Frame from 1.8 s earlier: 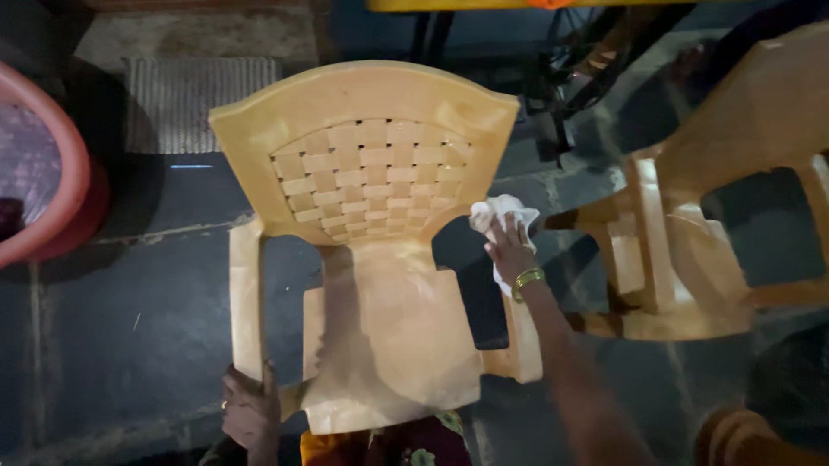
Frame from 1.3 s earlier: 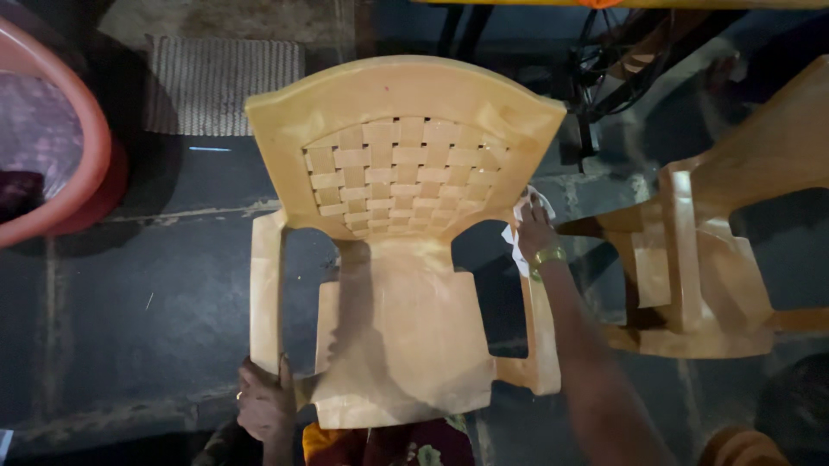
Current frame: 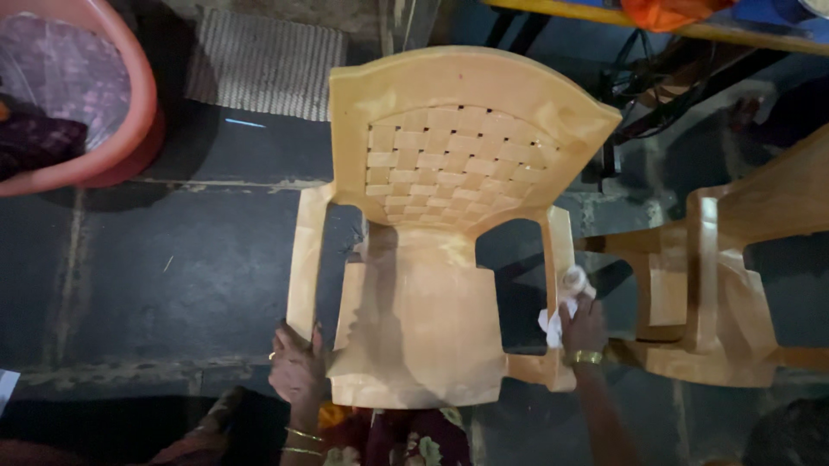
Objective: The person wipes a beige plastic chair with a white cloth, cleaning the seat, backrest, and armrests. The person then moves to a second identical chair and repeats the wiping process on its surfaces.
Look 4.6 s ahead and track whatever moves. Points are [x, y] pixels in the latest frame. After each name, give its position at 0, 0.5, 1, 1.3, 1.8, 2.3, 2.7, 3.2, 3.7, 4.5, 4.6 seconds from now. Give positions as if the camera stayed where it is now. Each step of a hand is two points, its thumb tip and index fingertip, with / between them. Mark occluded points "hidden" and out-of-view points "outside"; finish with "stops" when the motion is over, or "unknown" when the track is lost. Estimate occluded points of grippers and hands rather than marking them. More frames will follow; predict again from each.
white cloth: [565, 303] [551, 210] [564, 115] [486, 91] [391, 96] [330, 216] [314, 317] [337, 386] [563, 337] [538, 335] [525, 337]
beige plastic chair: [425, 236] [428, 244] [426, 244] [430, 246] [436, 240] [425, 234] [432, 237] [432, 237] [431, 248] [412, 255] [398, 258]
left hand: [320, 326]/[281, 325] [326, 329]/[289, 334] [326, 330]/[286, 324] [328, 331]/[287, 327] [325, 333]/[287, 330] [324, 330]/[283, 327] [269, 345]/[241, 337] [276, 371]/[295, 373] [319, 367]/[298, 369] [298, 378]/[272, 375] [287, 394]/[257, 391]
right hand: [560, 303]/[580, 298] [581, 190]/[573, 191] [551, 117]/[574, 81] [458, 98]/[456, 56] [361, 121]/[341, 97] [316, 233]/[299, 222] [304, 359]/[290, 347] [354, 412]/[363, 403] [602, 335]/[587, 326] [552, 335]/[556, 335] [540, 334]/[545, 334]

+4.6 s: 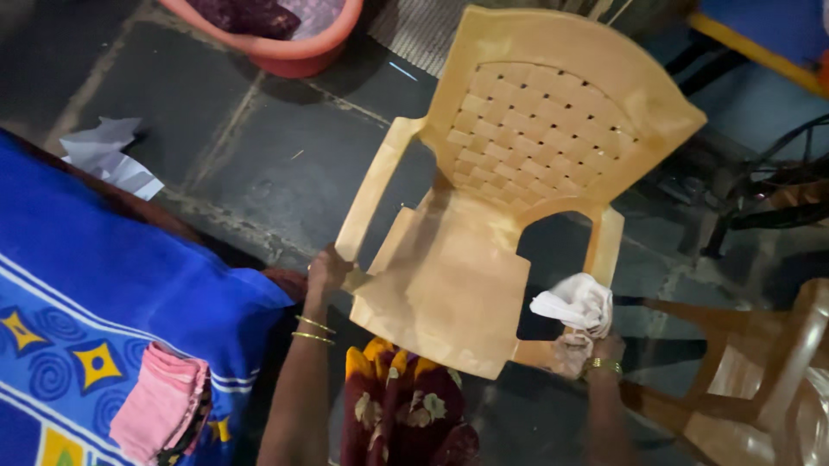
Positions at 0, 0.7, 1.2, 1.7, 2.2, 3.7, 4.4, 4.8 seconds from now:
white cloth: [575, 315] [549, 325] [538, 342] [574, 388] [620, 445] outside outside outside
beige plastic chair: [484, 203] [464, 211] [456, 219] [450, 192] stops
left hand: [356, 264]/[337, 252] [331, 282]/[322, 276] [304, 289]/[263, 277] [349, 381]/[328, 356] [607, 461]/[600, 443] outside [781, 442]/[782, 447] [810, 436]/[804, 440]
right hand: [591, 316]/[597, 320] [565, 325]/[572, 313] [565, 322]/[567, 326] [629, 385]/[606, 373] [642, 459]/[635, 440] outside outside outside

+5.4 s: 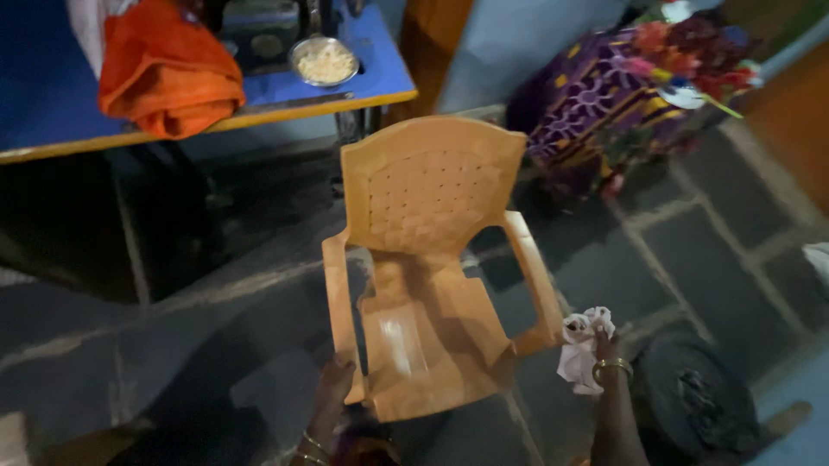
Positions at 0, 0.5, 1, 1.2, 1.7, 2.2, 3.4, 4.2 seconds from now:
white cloth: [583, 347] [545, 314] [517, 310] [503, 309] [493, 287] [472, 189] [362, 127] [399, 160]
beige plastic chair: [421, 265] [412, 256] [383, 257] [371, 256] [387, 248] [395, 245] [409, 255] [396, 278]
left hand: [356, 361]/[353, 353] [348, 332]/[338, 332] [312, 345]/[290, 337] [297, 342]/[272, 333] [310, 330]/[292, 320] [326, 295]/[292, 283] [318, 270]/[301, 277] [288, 300]/[274, 310]
right hand: [595, 315]/[601, 316] [541, 288]/[543, 277] [517, 289]/[523, 279] [507, 289]/[514, 281] [504, 264]/[504, 259] [509, 176]/[498, 164] [361, 117]/[348, 96] [407, 138]/[415, 114]

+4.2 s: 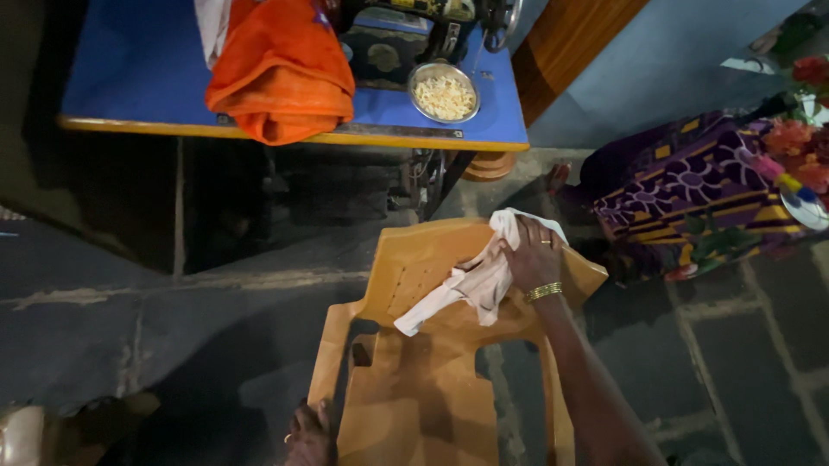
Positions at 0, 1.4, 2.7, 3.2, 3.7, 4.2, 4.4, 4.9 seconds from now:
white cloth: [487, 269] [520, 318] [544, 310] [502, 295] [521, 294] [561, 302] [558, 298] [557, 293]
beige plastic chair: [430, 337] [410, 352] [419, 355] [423, 353] [428, 350] [428, 347] [425, 343] [426, 339]
left hand: [323, 401]/[304, 406] [284, 428]/[275, 453] [300, 430]/[287, 441] [304, 423]/[285, 426] [310, 415]/[293, 420] [312, 414]/[293, 412] [311, 410]/[293, 410] [313, 406]/[298, 415]
right hand: [501, 243]/[518, 218] [555, 296]/[565, 283] [529, 281]/[559, 274] [463, 286]/[490, 258] [498, 275]/[537, 260] [565, 262]/[598, 256] [563, 263]/[601, 261] [551, 260]/[594, 249]

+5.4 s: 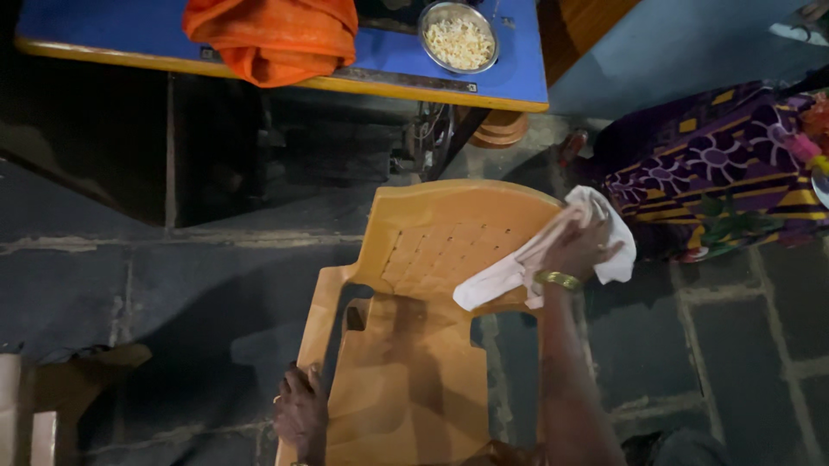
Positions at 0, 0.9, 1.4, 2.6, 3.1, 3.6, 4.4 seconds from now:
white cloth: [557, 251] [475, 242] [400, 226] [463, 259] [485, 271] [482, 266] [471, 273]
right hand: [570, 213]/[591, 206] [477, 223]/[515, 207] [368, 236]/[380, 202] [460, 256]/[477, 230] [476, 253]/[507, 241] [474, 258]/[507, 240] [453, 256]/[487, 248]

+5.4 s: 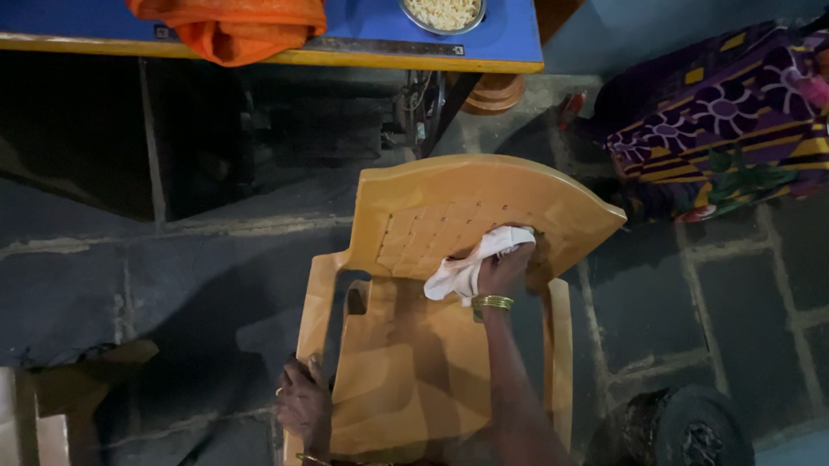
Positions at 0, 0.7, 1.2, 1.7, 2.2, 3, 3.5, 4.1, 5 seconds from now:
white cloth: [479, 264] [404, 249] [400, 267] [454, 276] [500, 279] [421, 279] [432, 277] [366, 272] [366, 273]
right hand: [491, 244]/[517, 235] [403, 248]/[424, 223] [410, 258]/[411, 237] [479, 264]/[486, 253] [534, 264]/[545, 256] [430, 263]/[439, 246] [460, 262]/[470, 256] [381, 252]/[381, 243] [384, 250]/[379, 239]

